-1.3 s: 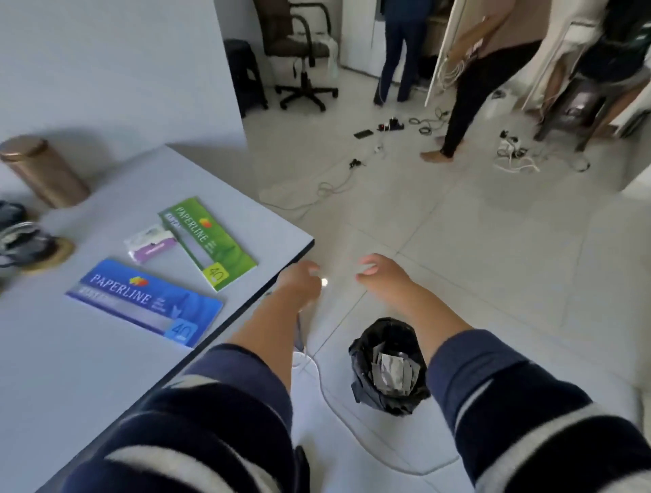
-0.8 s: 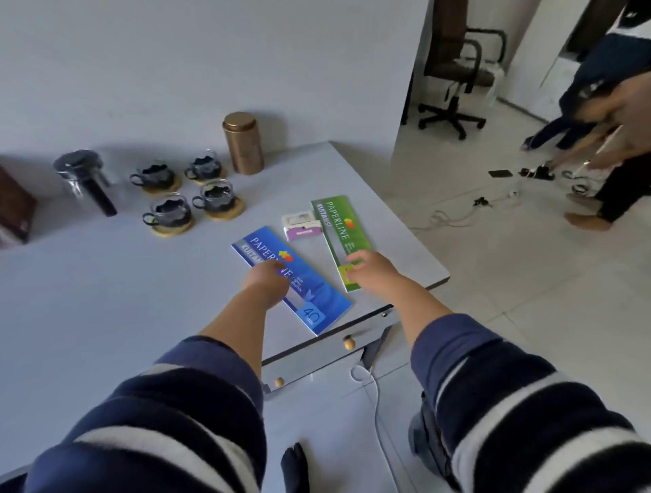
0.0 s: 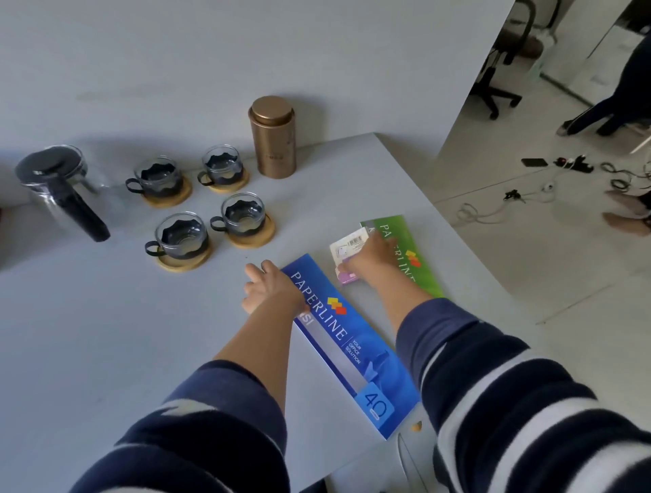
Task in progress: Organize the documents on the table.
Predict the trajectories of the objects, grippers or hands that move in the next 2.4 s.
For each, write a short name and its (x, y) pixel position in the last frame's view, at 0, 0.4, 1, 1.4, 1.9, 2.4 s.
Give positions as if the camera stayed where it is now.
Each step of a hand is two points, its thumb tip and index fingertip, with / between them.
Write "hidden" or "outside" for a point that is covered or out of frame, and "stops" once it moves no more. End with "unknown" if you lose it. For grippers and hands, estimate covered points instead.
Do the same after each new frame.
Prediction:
blue Paperline receipt book: (344, 338) (349, 340) (349, 315) (345, 217) (340, 214) (343, 221)
green Paperline receipt book: (409, 266) (406, 290) (404, 265) (378, 202) (353, 194) (353, 192)
small white and purple box: (350, 253) (389, 256) (399, 222) (373, 161) (337, 149) (335, 146)
left hand: (308, 309)/(268, 276) (302, 303)/(277, 278) (324, 259)/(300, 231) (329, 166)/(312, 146) (329, 163)/(327, 154) (326, 173)/(314, 169)
right hand: (338, 267)/(371, 239) (380, 263)/(421, 254) (395, 229)/(419, 216) (371, 166)/(384, 157) (339, 148)/(357, 154) (355, 154)/(363, 158)

